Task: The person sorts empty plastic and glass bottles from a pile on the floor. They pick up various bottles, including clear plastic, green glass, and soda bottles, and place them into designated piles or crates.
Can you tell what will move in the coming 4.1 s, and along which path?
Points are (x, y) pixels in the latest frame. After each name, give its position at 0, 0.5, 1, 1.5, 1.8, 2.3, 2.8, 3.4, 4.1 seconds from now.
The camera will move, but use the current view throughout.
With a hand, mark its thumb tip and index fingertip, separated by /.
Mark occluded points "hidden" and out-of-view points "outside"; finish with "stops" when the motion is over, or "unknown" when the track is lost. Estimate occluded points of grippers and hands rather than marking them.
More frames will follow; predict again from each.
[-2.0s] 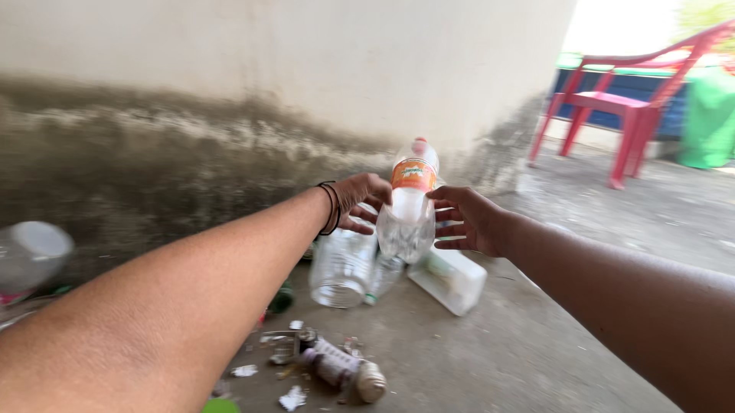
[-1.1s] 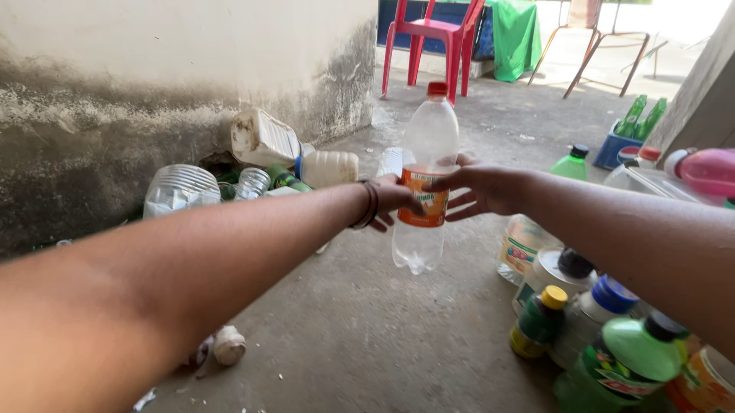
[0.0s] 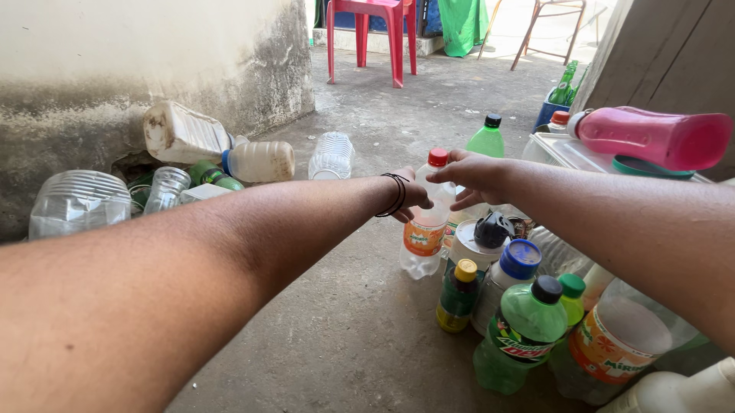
large clear ribbed plastic jar without lid: (79, 209) (79, 209) (79, 209) (79, 209) (79, 209) (79, 209) (79, 209) (79, 209) (61, 237)
left hand: (429, 204)/(414, 183) (438, 199)/(431, 190) (433, 189)/(426, 150) (386, 164)/(385, 140) (327, 148)/(307, 111) (209, 150)/(181, 111) (60, 199)/(3, 172) (20, 255)/(6, 253) (34, 244)/(44, 260)
right hand: (427, 177)/(436, 161) (440, 165)/(444, 152) (439, 150)/(442, 138) (425, 136)/(424, 117) (364, 132)/(366, 98) (238, 156)/(234, 120) (119, 172)/(115, 153) (77, 231)/(107, 218) (41, 221)/(115, 238)

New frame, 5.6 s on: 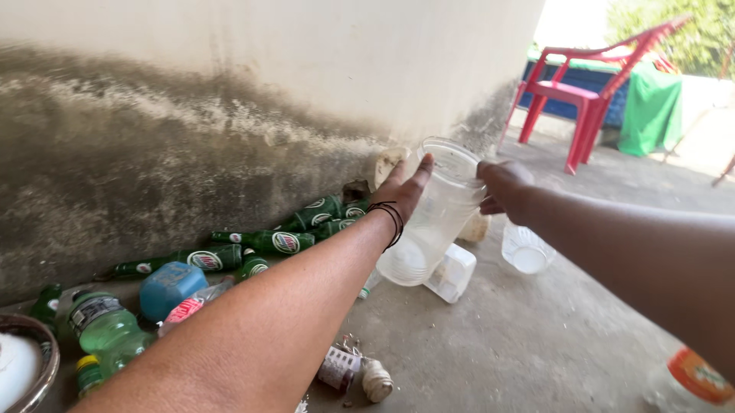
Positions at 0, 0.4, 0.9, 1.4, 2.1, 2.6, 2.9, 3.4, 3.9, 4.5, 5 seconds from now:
large clear ribbed plastic jar without lid: (431, 212) (539, 240) (694, 214) outside outside outside hidden hidden hidden hidden hidden
left hand: (431, 157)/(398, 161) (556, 189)/(510, 187) outside/(632, 168) outside outside outside unknown
right hand: (475, 170)/(475, 184) (605, 192)/(600, 207) outside outside outside unknown

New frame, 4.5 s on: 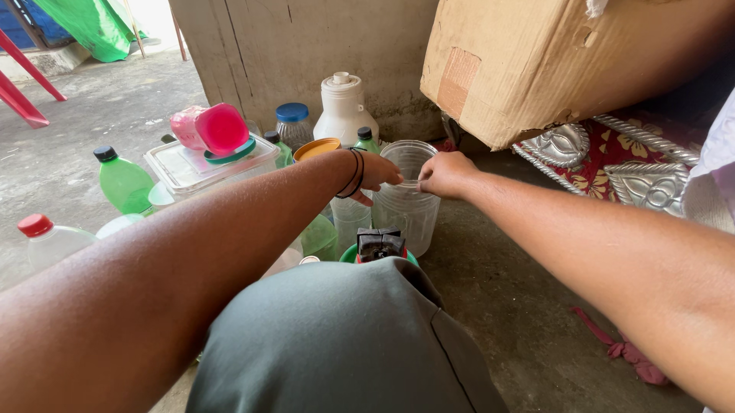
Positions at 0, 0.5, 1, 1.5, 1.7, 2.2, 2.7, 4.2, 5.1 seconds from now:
left hand: (402, 181)/(399, 171) (389, 131)/(380, 112) (280, 63)/(254, 26) (95, 80)/(45, 39) (2, 109)/outside outside outside outside outside
right hand: (417, 192)/(422, 186) (406, 141)/(401, 137) (294, 64)/(291, 35) (112, 80)/(106, 36) (34, 107)/(17, 58) outside outside outside outside

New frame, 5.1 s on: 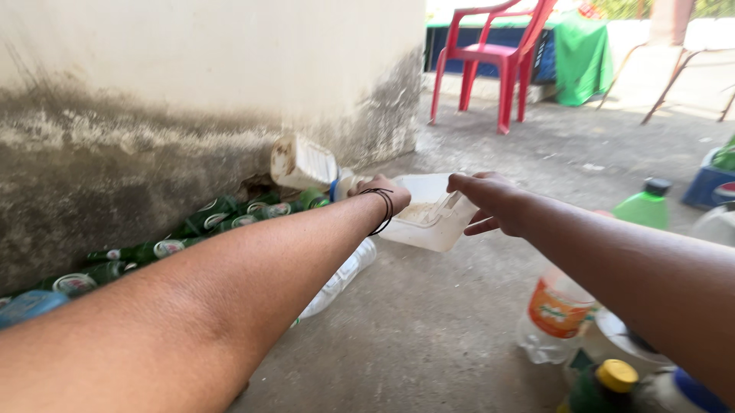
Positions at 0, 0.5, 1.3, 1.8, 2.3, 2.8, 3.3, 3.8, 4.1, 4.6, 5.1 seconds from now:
translucent white rectangular container: (423, 211) (554, 162) outside outside outside outside outside outside outside hidden hidden
left hand: (399, 194)/(376, 178) (544, 155)/(493, 161) outside unknown
right hand: (449, 186)/(452, 193) (603, 142)/(599, 152) outside outside outside outside outside outside outside (645, 172)/(657, 153) (469, 248)/(472, 234)

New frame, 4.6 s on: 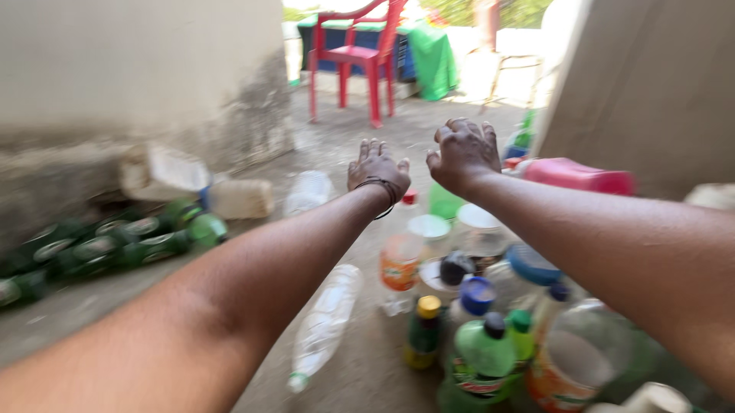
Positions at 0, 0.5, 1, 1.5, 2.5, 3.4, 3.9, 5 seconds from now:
clear plastic bottle with green neck ring: (325, 325) (325, 325) (325, 325) (323, 317) (321, 284) (400, 303) (390, 321) (390, 321)
left hand: (404, 161)/(380, 141) (299, 244)/(279, 232) (305, 305)/(291, 312) (314, 314)/(304, 330) (297, 244)/(295, 273) (393, 251)/(385, 273) (378, 242)/(362, 255) (128, 189)/(98, 162)
right hand: (430, 153)/(438, 138) (328, 227)/(332, 215) (335, 294)/(346, 293) (317, 304)/(339, 300) (317, 275)/(330, 254) (399, 263)/(414, 243) (385, 234)/(393, 231) (149, 198)/(144, 162)

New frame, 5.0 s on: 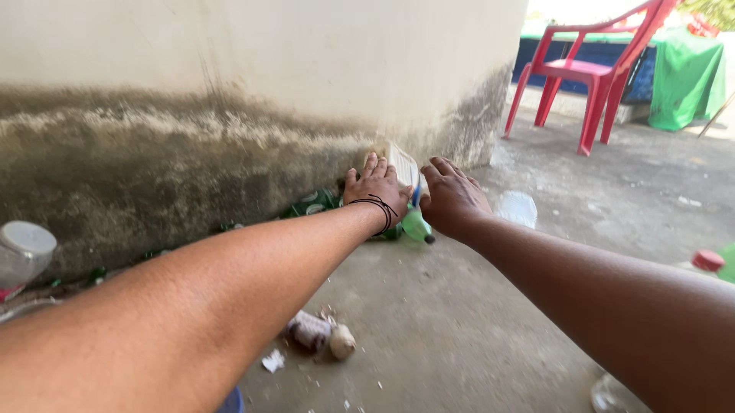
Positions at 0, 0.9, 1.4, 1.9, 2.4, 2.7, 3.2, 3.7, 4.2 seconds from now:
green glass Mountain Dew bottle: (255, 268) (255, 268) (255, 268) (255, 268) (256, 255) (250, 253) (242, 232) (233, 217) (181, 210)
left hand: (409, 187)/(389, 162) (235, 217)/(216, 212) (246, 241)/(237, 251) (263, 259)/(258, 271) (269, 269)/(268, 274) (264, 250)/(263, 263) (251, 228)/(251, 249) (251, 238)/(244, 249) (200, 244)/(188, 256)
right hand: (427, 198)/(426, 168) (284, 220)/(288, 216) (263, 238)/(269, 241) (276, 248)/(280, 254) (260, 256)/(273, 262) (255, 243)/(274, 263) (250, 221)/(255, 253) (213, 219)/(218, 234) (160, 219)/(175, 221)

